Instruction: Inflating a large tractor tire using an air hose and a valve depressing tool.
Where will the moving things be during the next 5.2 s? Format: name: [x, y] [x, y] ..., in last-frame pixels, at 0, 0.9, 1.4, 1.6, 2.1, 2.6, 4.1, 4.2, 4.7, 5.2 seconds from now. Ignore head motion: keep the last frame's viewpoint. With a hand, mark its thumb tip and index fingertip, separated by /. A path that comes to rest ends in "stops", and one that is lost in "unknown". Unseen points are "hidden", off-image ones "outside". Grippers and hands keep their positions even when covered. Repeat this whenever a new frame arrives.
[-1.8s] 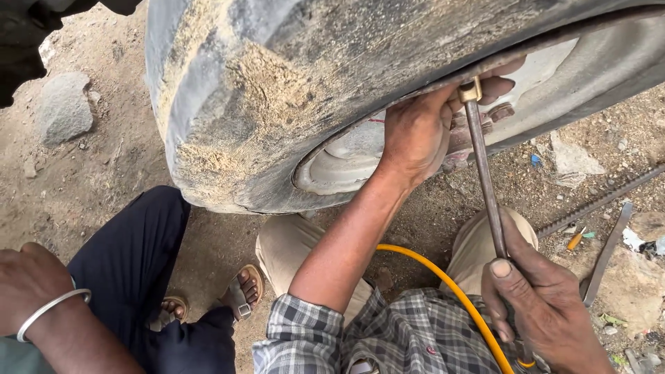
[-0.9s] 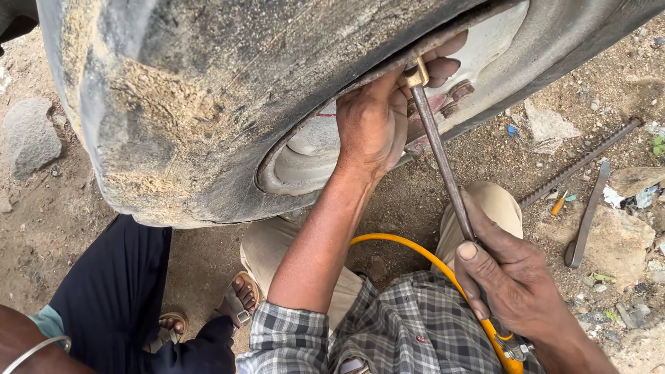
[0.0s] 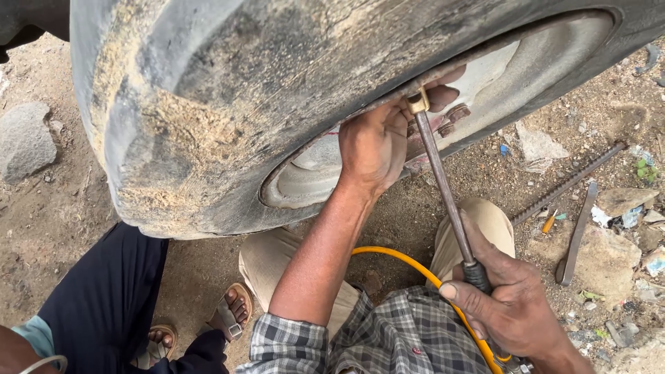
left hand: [393, 94]/[417, 89] [406, 94]/[422, 63] [425, 82]/[432, 87] [423, 79]/[428, 85] [424, 71]/[422, 76] [418, 73]/[412, 97] [422, 92]/[426, 101] [434, 104]/[445, 104] [426, 100]/[430, 103] [449, 102]/[436, 92]
right hand: [447, 295]/[456, 214] [454, 289]/[447, 214] [454, 286]/[449, 206] [479, 288]/[453, 207] [474, 287]/[451, 207] [474, 284]/[447, 202] [507, 299]/[493, 267] [506, 302]/[494, 261] [507, 295]/[494, 254] [504, 290]/[489, 250]

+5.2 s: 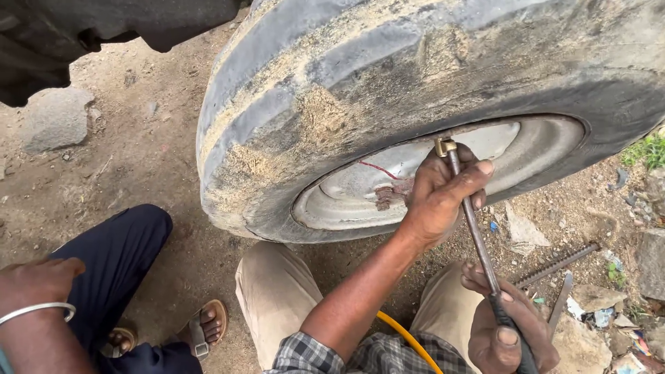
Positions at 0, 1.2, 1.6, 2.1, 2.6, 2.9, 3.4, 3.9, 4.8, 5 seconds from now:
metal air chuck wand with yellow hose: [484, 258] [497, 264] [497, 265] [501, 265] [501, 264] [501, 264] [496, 267] stops
left hand: [486, 169]/[473, 160] [466, 155]/[470, 171] [466, 153]/[472, 172] [469, 155]/[473, 165] [470, 156]/[474, 165] [469, 155]/[473, 164] [471, 165]/[470, 175] [470, 161]/[470, 164] [470, 160]/[470, 167] [471, 168]/[470, 174]
right hand: [515, 331]/[503, 295] [520, 324]/[508, 288] [520, 328]/[511, 288] [525, 330]/[513, 288] [525, 326]/[513, 286] [527, 323]/[514, 286] [524, 330]/[508, 290] [520, 329]/[509, 290] [517, 331]/[506, 289] [510, 332]/[497, 292]

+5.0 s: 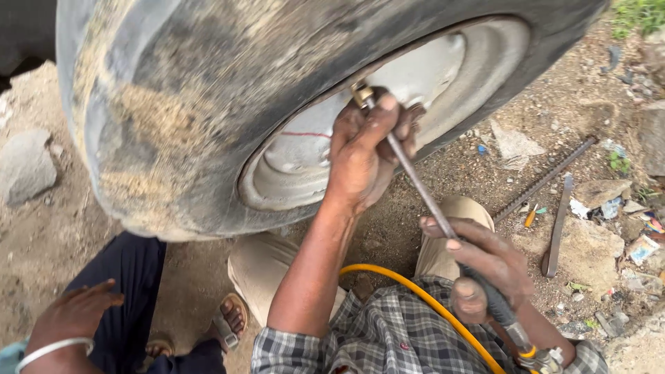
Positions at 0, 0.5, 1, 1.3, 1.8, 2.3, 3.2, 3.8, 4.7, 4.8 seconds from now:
metal air chuck wand with yellow hose: [441, 220] [441, 213] [443, 218] [442, 217] [443, 216] [438, 219] [461, 212] [449, 214] stops
right hand: [466, 284]/[449, 243] [527, 309]/[480, 275] [491, 317]/[495, 264] [491, 317]/[493, 265] [485, 321]/[486, 267] [479, 319]/[490, 264] [511, 300]/[512, 248] [509, 325]/[505, 270] [501, 323]/[502, 269] [501, 325]/[504, 273]

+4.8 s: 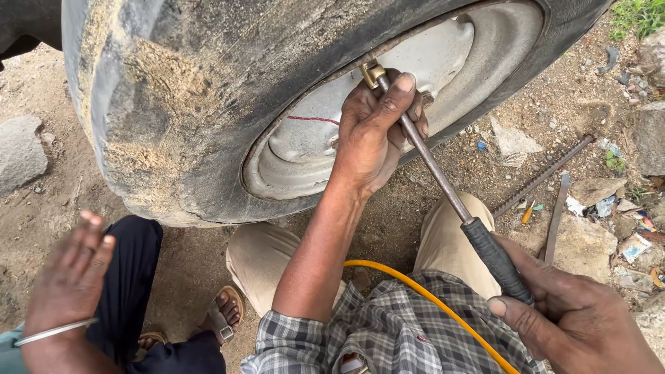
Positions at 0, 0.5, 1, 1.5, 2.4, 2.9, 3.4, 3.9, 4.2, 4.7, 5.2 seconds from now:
metal air chuck wand with yellow hose: [455, 201] [450, 200] [453, 200] [448, 200] [437, 207] [437, 213] [440, 214] [447, 215] [465, 202] [487, 174] [489, 179]
left hand: [402, 84]/[404, 94] [410, 92]/[410, 95] [409, 91]/[409, 96] [405, 90]/[406, 96] [381, 80]/[400, 103] [363, 66]/[387, 69] [369, 69]/[389, 74] [367, 81]/[389, 93] [363, 67]/[378, 54] [355, 59]/[370, 58] [351, 64]/[370, 65]
right hand: [499, 310]/[504, 260] [487, 300]/[495, 252] [495, 295]/[506, 248] [491, 295]/[497, 245] [463, 306]/[468, 248] [465, 312]/[457, 253] [461, 313]/[457, 255] [484, 314]/[484, 263] [508, 306]/[507, 261] [516, 268]/[518, 222] [526, 270]/[524, 231]

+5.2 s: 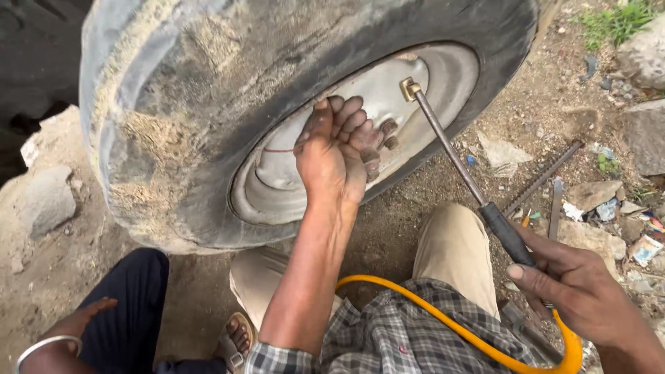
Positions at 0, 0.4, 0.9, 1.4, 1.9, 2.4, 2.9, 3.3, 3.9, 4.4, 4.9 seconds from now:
metal air chuck wand with yellow hose: [473, 187] [466, 214] [427, 209] [429, 210] [433, 210] [423, 212] [411, 217] [401, 227] [399, 224] [406, 223] [404, 223]
left hand: [320, 102]/[337, 100] [311, 117]/[332, 102] [321, 118]/[340, 102] [319, 112]/[337, 100] [335, 119]/[345, 106] [335, 116]/[344, 107] [333, 117]/[339, 119] [339, 117]/[340, 120] [340, 104]/[342, 104] [335, 103]/[340, 101] [337, 101]/[341, 97]
right hand: [519, 272]/[515, 234] [524, 303]/[514, 259] [485, 293]/[480, 249] [494, 294]/[490, 250] [513, 317]/[504, 260] [488, 309]/[484, 252] [470, 314]/[471, 263] [443, 318]/[444, 263] [441, 327]/[434, 265] [461, 334]/[444, 272] [460, 333]/[441, 268]

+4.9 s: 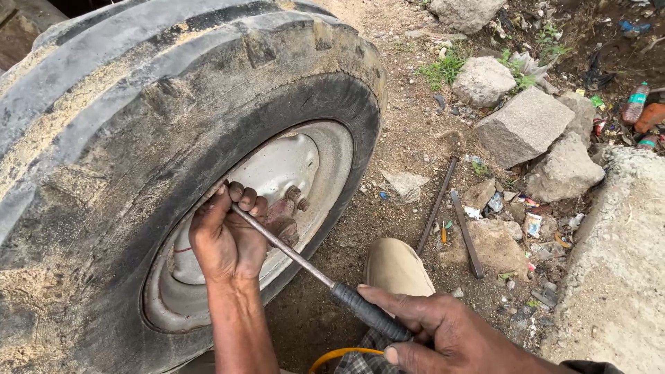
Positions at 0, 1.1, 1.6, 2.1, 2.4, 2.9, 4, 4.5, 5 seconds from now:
metal air chuck wand with yellow hose: [315, 272] [315, 275] [313, 275] [315, 271] [353, 248] [381, 229] [457, 174] [438, 156] [374, 235]
left hand: [223, 192]/[223, 187] [226, 190]/[225, 187] [221, 192]/[221, 189] [224, 191]/[223, 188] [214, 200]/[224, 190] [211, 194]/[222, 187] [212, 201]/[221, 202] [221, 207]/[233, 194] [212, 209]/[221, 201]
right hand: [393, 352]/[367, 298] [388, 355]/[364, 303] [388, 353]/[365, 299] [392, 354]/[366, 300] [435, 324]/[409, 274] [458, 305]/[430, 250] [477, 242]/[465, 227] [467, 225]/[458, 220] [434, 277]/[423, 267]

